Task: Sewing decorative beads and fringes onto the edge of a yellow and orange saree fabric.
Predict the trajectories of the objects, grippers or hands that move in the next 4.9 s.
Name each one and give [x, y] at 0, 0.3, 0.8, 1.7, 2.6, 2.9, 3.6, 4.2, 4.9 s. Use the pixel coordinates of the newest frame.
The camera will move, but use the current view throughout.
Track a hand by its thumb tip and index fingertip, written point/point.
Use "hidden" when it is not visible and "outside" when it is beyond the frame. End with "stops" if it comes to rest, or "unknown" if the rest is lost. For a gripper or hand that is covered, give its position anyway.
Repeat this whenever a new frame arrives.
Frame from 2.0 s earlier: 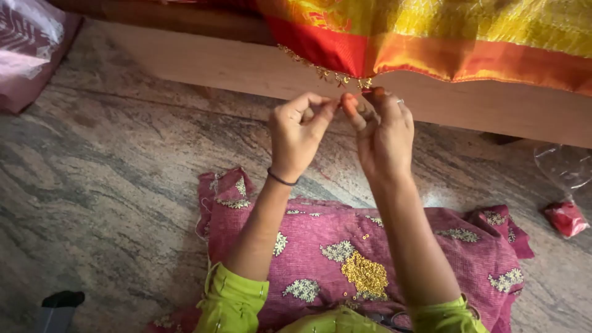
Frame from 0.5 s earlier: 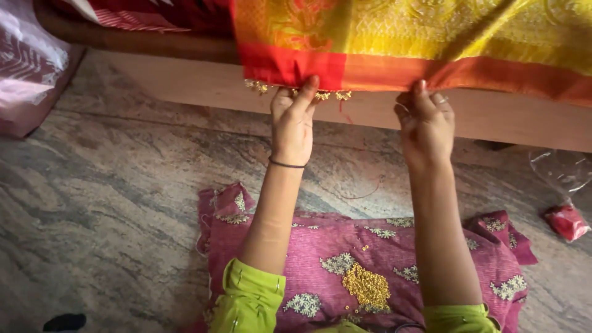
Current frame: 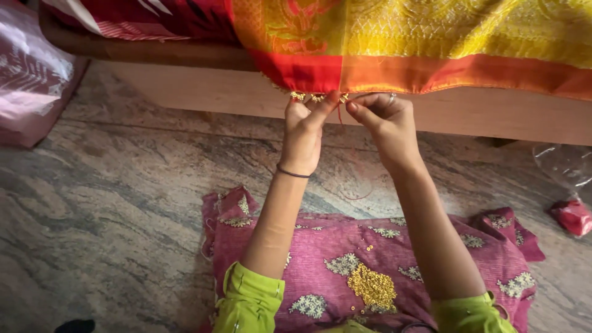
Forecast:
yellow and orange saree: [407, 44] [419, 49] [458, 50] [458, 50] [458, 50] [458, 50] [458, 50] [458, 50] [422, 38]
black-handled scissors: hidden hidden hidden [391, 329] [464, 159] [469, 157] [432, 266] outside outside
needle with red thread: [340, 115] [363, 144] [351, 147] [346, 141] [332, 133] [332, 137] [317, 160] [264, 131] [252, 127]
left hand: [334, 95]/[328, 75] [350, 110]/[334, 83] [341, 109]/[338, 101] [331, 104]/[335, 101] [332, 106]/[338, 106] [333, 107]/[339, 109] [317, 98]/[318, 89] [227, 87]/[229, 88] [243, 70]/[241, 75]
right hand: [352, 107]/[350, 105] [364, 189]/[361, 189] outside/[398, 329] outside [439, 186]/[456, 161] [442, 180]/[473, 173] [420, 277]/[424, 266] [411, 302]/[425, 310] [436, 78]/[435, 82]

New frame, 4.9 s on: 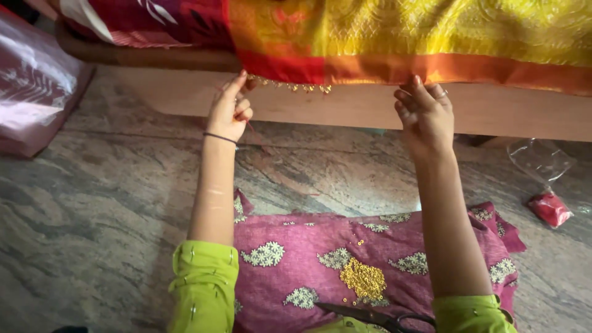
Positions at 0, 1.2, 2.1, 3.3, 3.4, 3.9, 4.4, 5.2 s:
yellow and orange saree: [398, 41] [418, 32] [438, 30] [412, 53] stops
needle with red thread: [250, 128] [247, 129] [253, 36] [286, 145] [289, 156] [314, 228] [428, 239] [422, 232]
left hand: [242, 75]/[240, 79] [258, 92]/[267, 83] [268, 19]/[260, 20] [257, 101]/[261, 101] [278, 139]/[285, 138] [222, 183]/[223, 189] [231, 223]/[229, 227] [354, 260]/[355, 252]
right hand: [418, 80]/[418, 84] [383, 101]/[383, 90] [375, 79]/[381, 75] [329, 156]/[328, 140] [290, 209]/[284, 173] [388, 236]/[379, 235] [461, 240]/[460, 236] [432, 235]/[432, 232]

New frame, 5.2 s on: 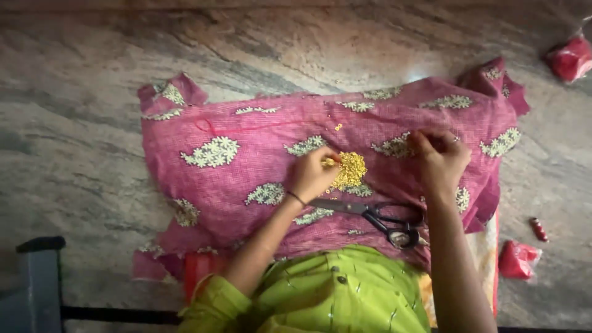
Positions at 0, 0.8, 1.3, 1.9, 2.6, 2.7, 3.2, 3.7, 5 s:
needle with red thread: [407, 135] [368, 165] [349, 169] [347, 176] [347, 178] [347, 179] [345, 180] [341, 180] [341, 175]
handful of loose gold beads: [335, 161] [314, 185] [321, 162] [331, 163] stops
left hand: [335, 167]/[336, 160] [308, 163]/[329, 155] [299, 134]/[338, 123] [295, 130]/[345, 120] [292, 136]/[338, 124] [296, 136]/[339, 125] [297, 139]/[340, 129] [299, 139]/[345, 131] [299, 140]/[344, 135]
right hand: [417, 137]/[417, 134] [375, 170]/[373, 165] [355, 174]/[354, 167] [355, 181]/[357, 180] [356, 187]/[359, 186] [357, 186]/[358, 185] [355, 188]/[356, 185] [353, 186]/[353, 180] [346, 179]/[348, 175]

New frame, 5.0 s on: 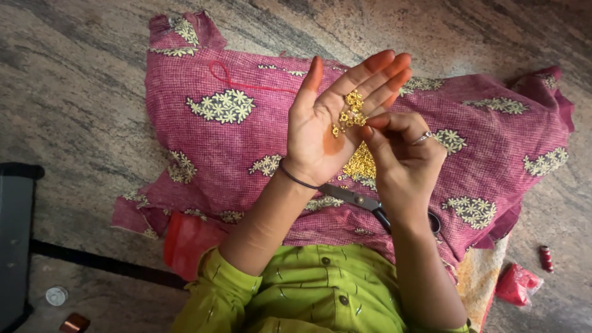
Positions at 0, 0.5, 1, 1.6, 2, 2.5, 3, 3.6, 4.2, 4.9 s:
needle with red thread: [364, 123] [360, 133] [358, 135] [360, 118] [361, 121] [361, 123] [360, 121] [399, 30] outside outside
small gold bead cluster: hidden hidden hidden [363, 123] [362, 123] [361, 122] [358, 120] [397, 21] outside outside
left hand: [312, 60]/[385, 64] [309, 58]/[379, 59] [310, 61]/[378, 65] [313, 63]/[376, 71] [315, 65]/[377, 74] [315, 68]/[378, 77] [317, 70]/[379, 74] [352, 110]/[363, 97] outside unknown
right hand: [370, 130]/[373, 126] [368, 141]/[371, 134] [366, 141]/[368, 134] [374, 130]/[378, 129] [371, 130]/[373, 127] [367, 130]/[371, 126] [366, 129]/[372, 128] [405, 35]/[406, 29] outside outside

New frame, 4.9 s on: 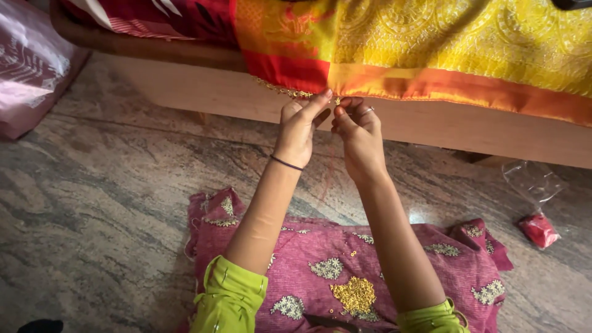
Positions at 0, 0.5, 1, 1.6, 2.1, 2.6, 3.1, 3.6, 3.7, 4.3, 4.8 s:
left hand: [325, 93]/[328, 99] [328, 95]/[332, 97] [326, 95]/[333, 97] [324, 97]/[332, 101] [325, 99]/[335, 103] [324, 100]/[331, 103] [311, 93]/[327, 94] [330, 103]/[335, 104] stops

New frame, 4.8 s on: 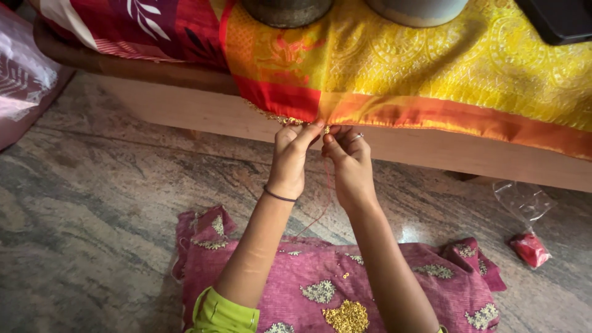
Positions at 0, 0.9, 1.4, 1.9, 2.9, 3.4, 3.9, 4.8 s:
yellow and orange saree: [402, 76] [400, 97] stops
needle with red thread: [327, 133] [326, 117] [328, 219] [343, 283] [358, 275] [307, 230] [297, 232] [305, 237]
small gold bead cluster: [327, 130] hidden hidden hidden [313, 162] [298, 238] [293, 236] [299, 243]
left hand: [318, 122]/[325, 122] [317, 120]/[327, 115] [321, 156]/[328, 152] [318, 145]/[326, 143] [312, 170]/[311, 163] [295, 246]/[289, 247] [293, 244]/[284, 245] [299, 251]/[297, 251]
right hand: [328, 136]/[329, 133] [330, 121]/[335, 115] [336, 232]/[334, 238] [354, 332]/outside [367, 294]/[359, 289] [319, 221]/[317, 219] [309, 224]/[305, 223] [316, 247]/[303, 246]

